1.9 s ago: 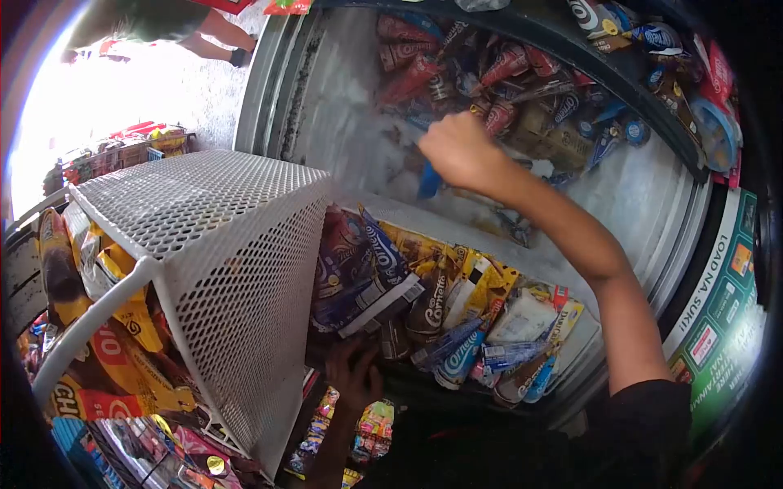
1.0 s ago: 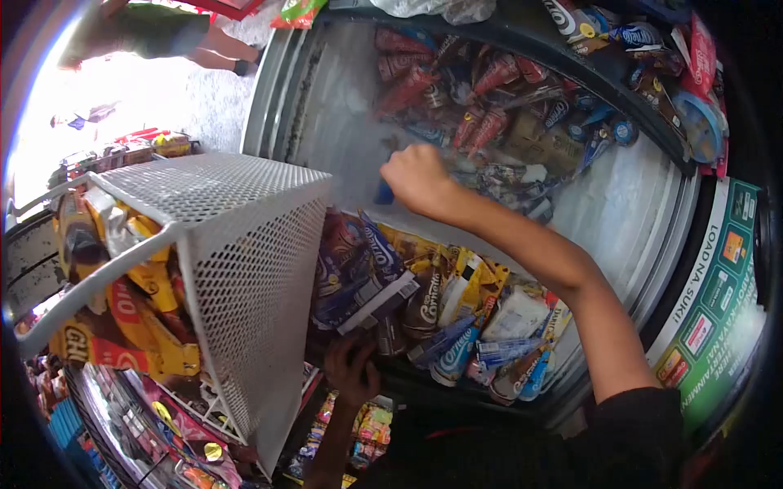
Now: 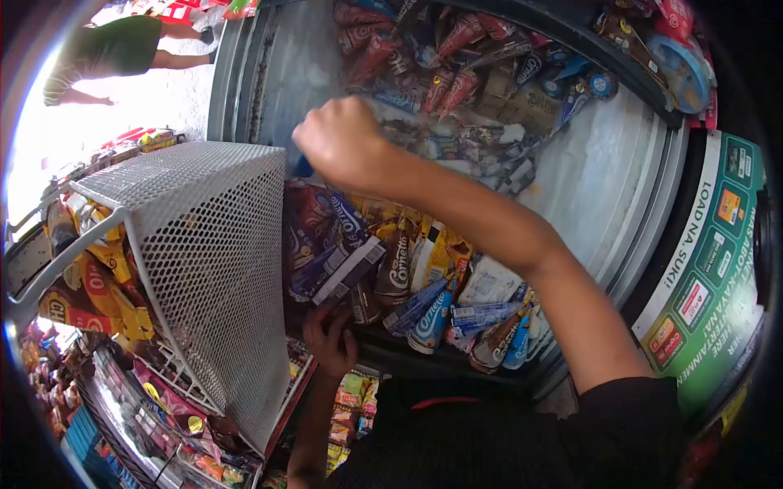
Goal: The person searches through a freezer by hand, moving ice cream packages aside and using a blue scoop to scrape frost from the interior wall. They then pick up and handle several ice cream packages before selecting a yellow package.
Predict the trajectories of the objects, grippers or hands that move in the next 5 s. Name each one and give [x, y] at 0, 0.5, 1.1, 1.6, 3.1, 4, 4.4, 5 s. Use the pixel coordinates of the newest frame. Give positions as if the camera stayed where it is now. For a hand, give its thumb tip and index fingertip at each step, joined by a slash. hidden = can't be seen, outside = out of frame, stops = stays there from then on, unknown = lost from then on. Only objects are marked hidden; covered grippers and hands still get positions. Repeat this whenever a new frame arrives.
blue plastic scoop: [303, 165] [317, 143] [313, 162] [331, 147] [355, 145] [379, 152] [343, 133] [324, 128]
right hand: [327, 136]/[331, 136] [337, 120]/[335, 119] [318, 128]/[323, 127] [333, 130]/[335, 130] [369, 143]/[369, 142] [389, 155]/[389, 154] [356, 154]/[357, 154] [345, 120]/[345, 120]

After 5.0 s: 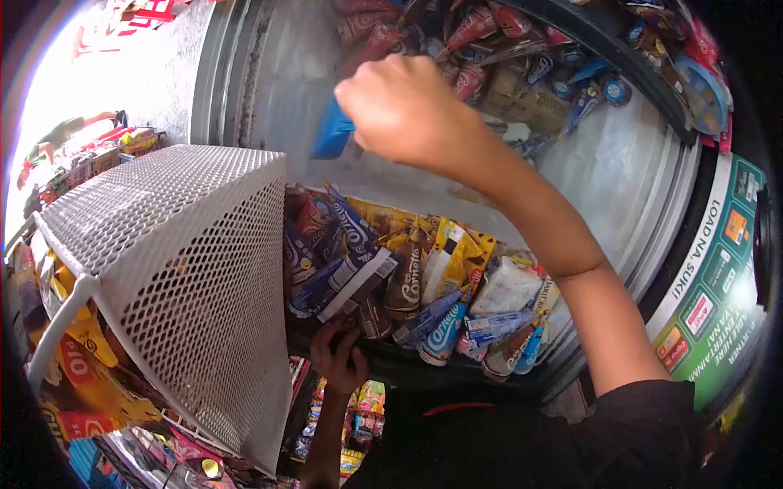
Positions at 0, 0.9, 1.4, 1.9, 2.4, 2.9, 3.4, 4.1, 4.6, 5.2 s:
blue plastic scoop: [333, 130] [559, 214] [551, 226] [560, 222] [587, 250] [561, 208] [550, 214] [550, 203] [534, 224] [523, 210]
right hand: [359, 120]/[357, 120] [568, 186]/[559, 170] [571, 203]/[568, 190] [582, 205]/[574, 190] [593, 226]/[584, 198] [587, 201]/[583, 183] [553, 184]/[542, 167] [540, 180]/[531, 168] [526, 183]/[528, 181] [529, 183]/[532, 184]

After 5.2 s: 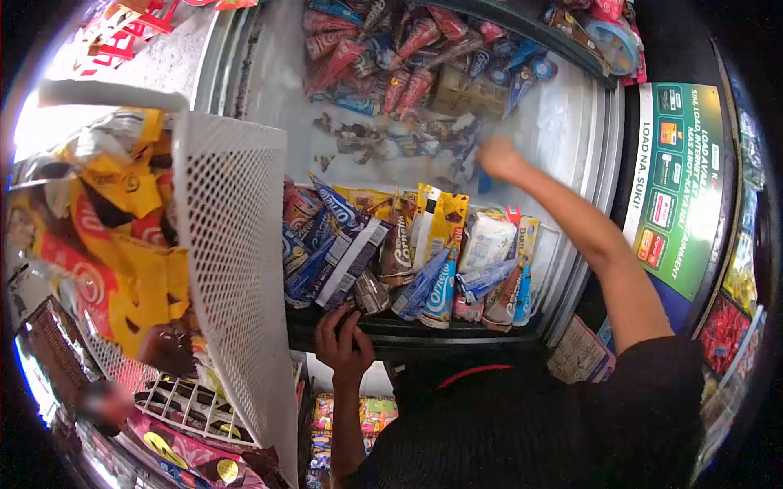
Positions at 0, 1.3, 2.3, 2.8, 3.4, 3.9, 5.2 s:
blue plastic scoop: [485, 181] [471, 164] [498, 132] [509, 117] [491, 156] [497, 134] [534, 170]
left hand: [353, 326]/[356, 314] [351, 327]/[354, 314] [350, 329]/[352, 317] [351, 329]/[351, 316] [460, 222]/[448, 207] [487, 151]/[474, 134] [520, 172]/[511, 150]
right hand: [485, 157]/[488, 157] [484, 152]/[482, 153] [522, 140]/[518, 137] [505, 145]/[505, 146] [505, 220]/[509, 198] [563, 236]/[571, 208] [582, 255]/[584, 241]

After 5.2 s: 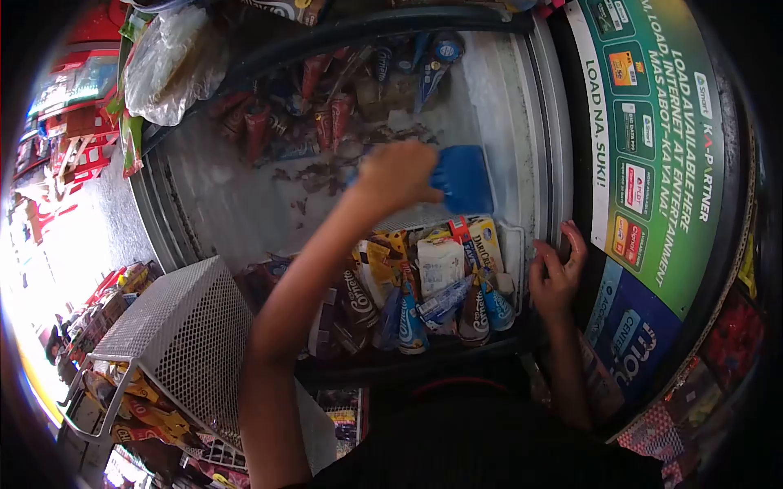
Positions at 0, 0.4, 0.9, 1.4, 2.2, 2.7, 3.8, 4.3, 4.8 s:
blue plastic scoop: [458, 180] [432, 165] [460, 190] [460, 191] [451, 158] [443, 136] [444, 137] [433, 163] [430, 154]
left hand: [439, 192]/[426, 167] [413, 170]/[412, 156] [470, 173]/[463, 174] [455, 175]/[454, 176] [445, 178]/[434, 165] [430, 158]/[419, 149] [430, 153]/[427, 148] [426, 184]/[426, 162] [415, 189]/[411, 180]

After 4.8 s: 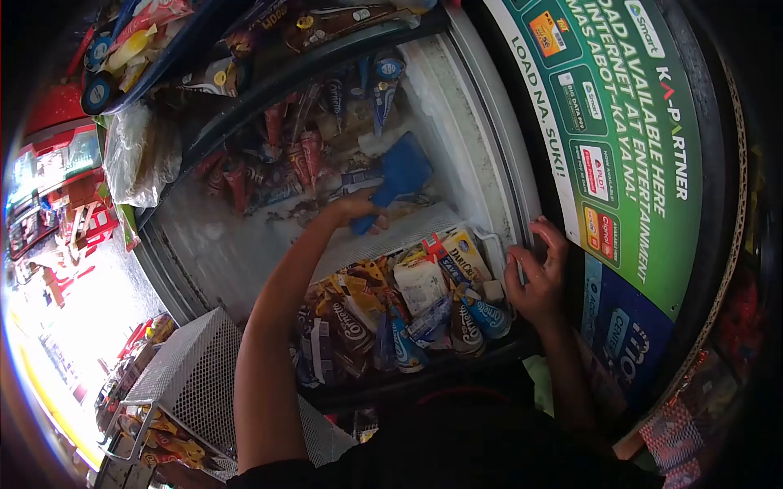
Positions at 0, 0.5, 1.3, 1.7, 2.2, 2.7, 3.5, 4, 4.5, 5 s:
blue plastic scoop: [398, 175] [410, 180] [416, 163] [405, 147] [414, 141] [396, 169] [404, 149] [394, 142] [380, 156] [360, 158]
left hand: [389, 213]/[386, 203] [393, 200]/[393, 201] [414, 185]/[411, 184] [404, 181]/[401, 185] [421, 192]/[418, 181] [375, 203]/[374, 198] [386, 183]/[382, 170] [381, 179]/[376, 167] [375, 183]/[372, 174] [363, 196]/[359, 186]

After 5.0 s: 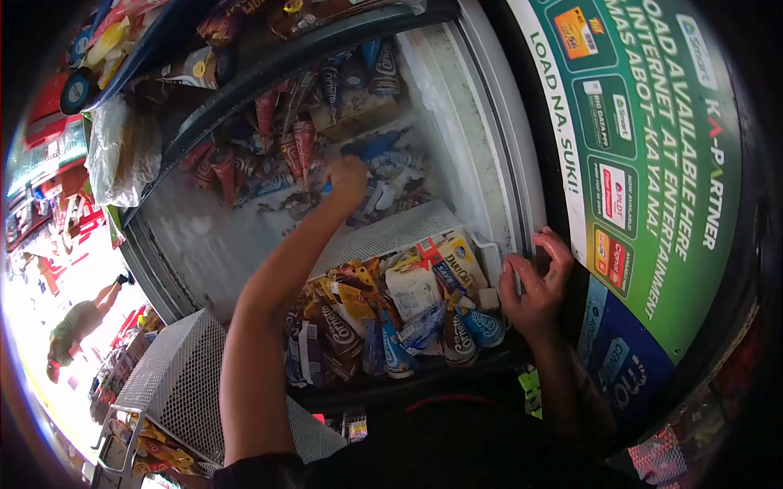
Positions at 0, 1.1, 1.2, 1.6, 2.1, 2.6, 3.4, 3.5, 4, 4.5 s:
blue plastic scoop: [355, 152] [346, 160] [352, 168] [345, 182] [362, 189] [354, 157] [341, 179] [332, 194] [263, 358] hidden
left hand: [357, 191]/[352, 181] [344, 192]/[335, 187] [336, 195]/[329, 190] [335, 210]/[327, 205] [338, 211]/[333, 197] [325, 177]/[323, 171] [320, 235]/[318, 220] [317, 259]/[312, 244] [402, 433]/[351, 432] [317, 385]/[312, 373]
right hand: [513, 268]/[514, 259] [512, 268]/[513, 259] [512, 268]/[513, 259] [512, 270]/[513, 262] [511, 268]/[512, 260] [511, 268]/[512, 260] [512, 278]/[516, 273] [506, 290]/[507, 284] [337, 410]/[322, 327] unknown

